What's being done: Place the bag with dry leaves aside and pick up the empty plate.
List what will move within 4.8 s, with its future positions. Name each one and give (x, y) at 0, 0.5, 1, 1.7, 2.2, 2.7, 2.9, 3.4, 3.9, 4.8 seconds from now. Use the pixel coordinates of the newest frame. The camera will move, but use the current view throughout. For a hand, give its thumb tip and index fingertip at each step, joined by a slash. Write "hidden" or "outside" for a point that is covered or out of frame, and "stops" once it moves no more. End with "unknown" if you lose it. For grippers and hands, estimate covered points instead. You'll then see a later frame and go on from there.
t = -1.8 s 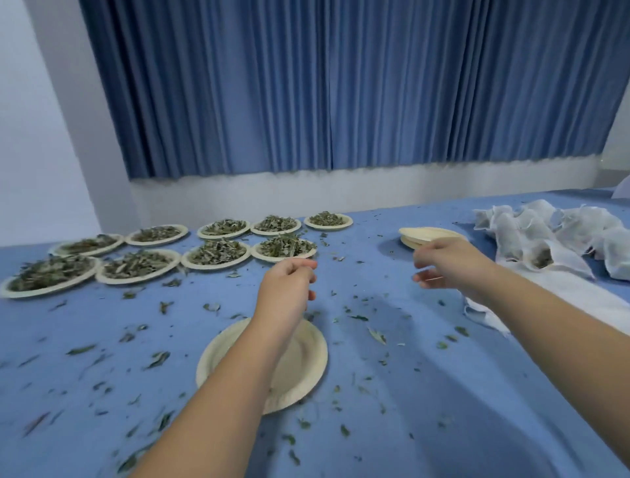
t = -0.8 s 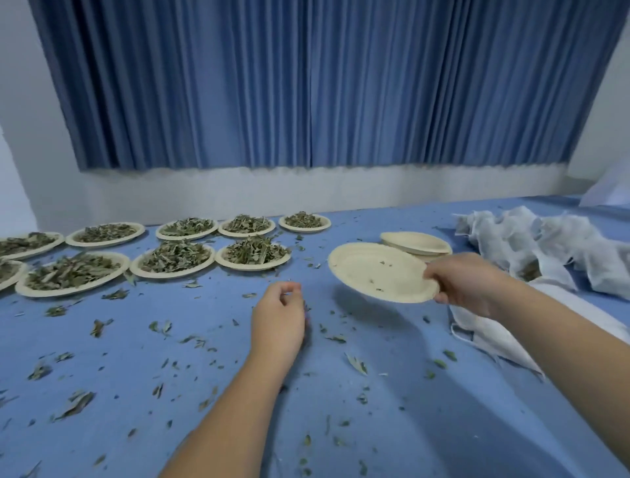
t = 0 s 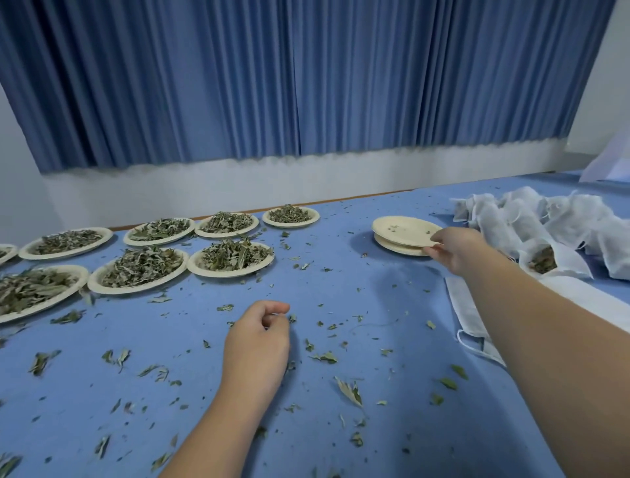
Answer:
white drawstring filter bag: (467, 309) (475, 316) (449, 295) (200, 253) (64, 348) (71, 345) (70, 346) (6, 342) (4, 332) (63, 357)
paper plate of dry leaves: (231, 259) (231, 259) (231, 259) (231, 259) (231, 259) (213, 261) (218, 257) (160, 353) outside outside
left hand: (276, 316)/(289, 306) (284, 317)/(300, 313) (283, 317)/(301, 312) (136, 285)/(198, 308) (47, 368)/(50, 365) (47, 364)/(32, 371) (32, 348)/(33, 364) outside outside (26, 359)/outside
right hand: (428, 240)/(430, 238) (446, 295)/(473, 299) (429, 277)/(445, 283) (218, 256)/(212, 249) (258, 273)/(256, 278) (246, 268)/(249, 271) (252, 265)/(257, 266) (250, 325)/(252, 332) (233, 349)/(241, 346) (224, 379)/(221, 365)

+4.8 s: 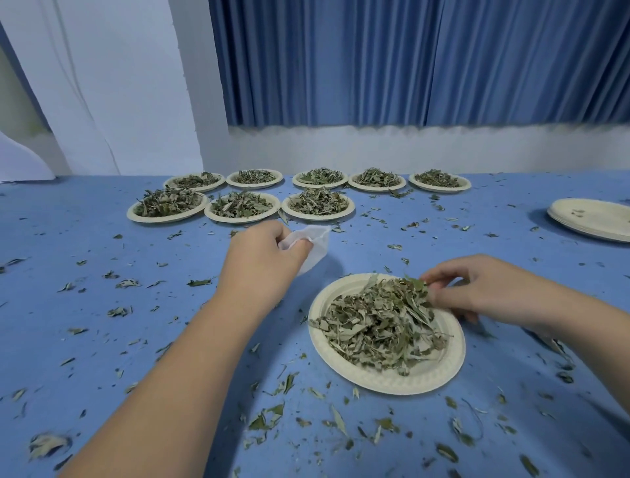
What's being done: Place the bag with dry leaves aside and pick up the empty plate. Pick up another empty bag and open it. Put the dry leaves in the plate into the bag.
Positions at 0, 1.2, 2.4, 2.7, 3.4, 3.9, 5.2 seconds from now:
white drawstring filter bag: (308, 246) (331, 244) (325, 236) (324, 238) (326, 242) (333, 246) (343, 252)
handful of dry leaves: hidden hidden hidden (351, 321) (359, 326) (376, 291) (364, 268)
left hand: (299, 238)/(285, 256) (314, 254)/(314, 254) (302, 225)/(305, 233) (302, 226)/(304, 236) (305, 228)/(309, 236) (312, 230)/(314, 238) (348, 252)/(359, 266)
right hand: (424, 294)/(417, 284) (351, 251)/(336, 226) (304, 316)/(332, 296) (332, 314)/(338, 311) (349, 330)/(355, 327) (352, 297)/(346, 288) (343, 261)/(346, 256)

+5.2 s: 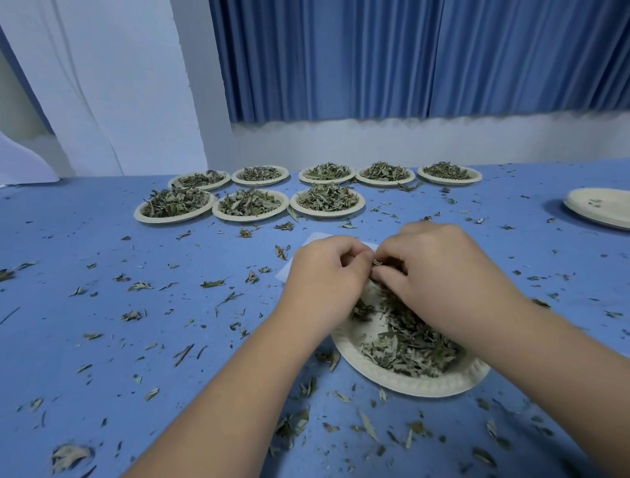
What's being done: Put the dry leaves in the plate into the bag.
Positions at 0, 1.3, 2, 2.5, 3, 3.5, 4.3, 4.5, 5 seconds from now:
white drawstring filter bag: (362, 249) (381, 259) (380, 271) (382, 268) (384, 268) (392, 265) (392, 267) (392, 265) (413, 281)
handful of dry leaves: (386, 266) (394, 275) (393, 281) (393, 273) (392, 272) (397, 263) (395, 264) (400, 270) (412, 285)
left hand: (368, 249)/(380, 264) (382, 254)/(394, 269) (373, 251)/(385, 264) (368, 248)/(377, 257) (379, 251)/(393, 262) (384, 250)/(395, 263) (384, 246)/(399, 261) (387, 245)/(400, 260) (411, 255)/(417, 273)
right hand: (364, 259)/(366, 254) (380, 273)/(381, 235) (390, 255)/(400, 229) (380, 291)/(391, 254) (388, 268)/(380, 265) (382, 272)/(405, 258) (393, 270)/(396, 266) (387, 264)/(406, 264) (397, 265)/(413, 257)

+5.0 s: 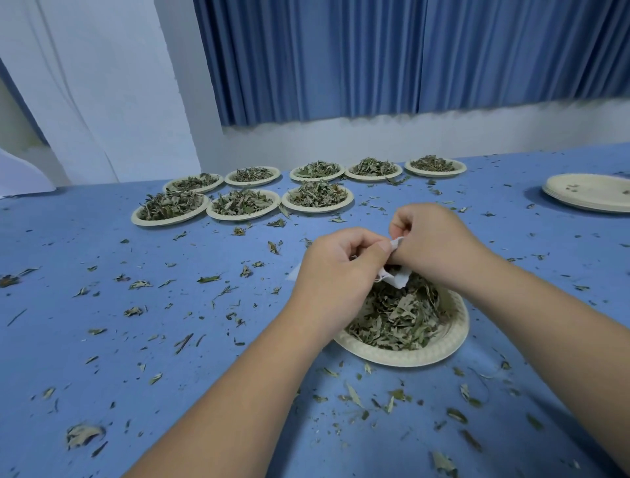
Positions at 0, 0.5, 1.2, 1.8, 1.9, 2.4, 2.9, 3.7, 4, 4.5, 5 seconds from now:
white drawstring filter bag: (393, 264) (350, 236) (317, 223) (351, 241) (355, 246) (381, 241) (366, 233) (348, 229) (357, 239) (354, 239) (352, 238)
handful of dry leaves: (392, 268) (351, 234) (316, 221) (352, 239) (355, 241) (378, 236) (356, 234) (335, 229) (345, 239) (343, 239) (339, 238)
handful of dry leaves: hidden hidden hidden hidden hidden hidden hidden (406, 300) (402, 307) (402, 306) (413, 281)
left hand: (389, 240)/(394, 256) (329, 216)/(340, 225) (295, 205)/(307, 213) (333, 220)/(345, 229) (343, 223)/(353, 232) (360, 225)/(372, 234) (344, 218)/(357, 228) (323, 214)/(338, 221) (335, 223)/(350, 229) (332, 223)/(347, 231) (329, 223)/(343, 230)
right hand: (380, 251)/(393, 243) (378, 240)/(377, 237) (319, 339)/(307, 352) (364, 236)/(361, 228) (362, 249)/(364, 240) (361, 253)/(367, 239) (353, 236)/(353, 232) (381, 323)/(362, 260) (379, 322)/(359, 287) (377, 314)/(362, 286) (388, 287)/(385, 282)

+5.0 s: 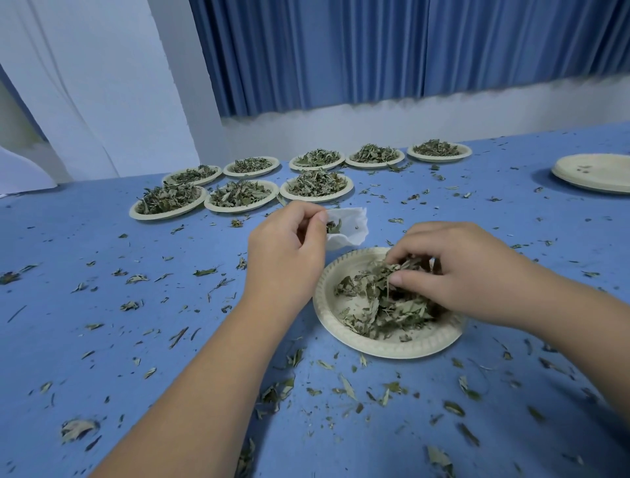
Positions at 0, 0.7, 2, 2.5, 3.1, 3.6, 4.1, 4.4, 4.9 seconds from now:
white drawstring filter bag: (345, 227) (344, 234) (381, 255) (381, 259) (380, 259) (377, 258) (382, 258) (371, 248) (365, 242)
handful of dry leaves: (409, 270) (404, 234) (398, 251) (392, 245) (385, 257) (382, 245) (384, 252) (373, 242) (368, 237)
left hand: (322, 211)/(336, 219) (321, 216)/(328, 225) (371, 234)/(384, 243) (369, 229)/(384, 238) (368, 226)/(384, 235) (366, 222)/(380, 233) (371, 226)/(385, 236) (353, 221)/(368, 230) (345, 216)/(356, 227)
right hand: (384, 277)/(381, 272) (400, 236)/(397, 234) (379, 250)/(380, 244) (380, 252)/(379, 244) (377, 244)/(370, 249) (381, 247)/(370, 238) (382, 244)/(380, 240) (383, 236)/(375, 221) (385, 254)/(384, 229)

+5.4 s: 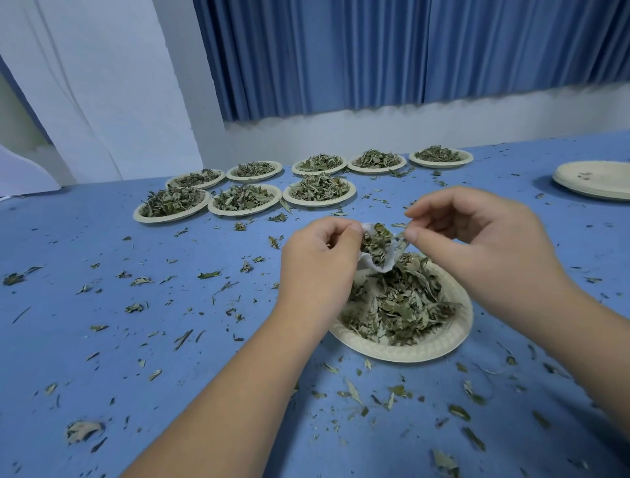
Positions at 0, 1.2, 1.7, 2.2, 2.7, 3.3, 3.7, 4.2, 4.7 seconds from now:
white drawstring filter bag: (379, 249) (388, 258) (386, 254) (392, 255) (391, 255) (396, 252) (390, 240) (373, 235) (377, 238)
handful of dry leaves: (379, 243) (384, 249) (385, 245) (391, 247) (386, 250) (398, 244) (385, 235) (365, 231) hidden
left hand: (356, 222)/(369, 233) (373, 229)/(386, 240) (371, 226)/(383, 235) (373, 227)/(386, 237) (373, 228)/(388, 236) (379, 227)/(395, 237) (373, 219)/(390, 230) (353, 213)/(369, 221) (362, 214)/(376, 225)
right hand: (403, 232)/(405, 218) (387, 254)/(381, 247) (385, 256)/(394, 250) (388, 250)/(393, 219) (391, 249)/(380, 239) (382, 252)/(401, 231) (373, 257)/(372, 244) (360, 232)/(356, 237) (367, 241)/(360, 241)

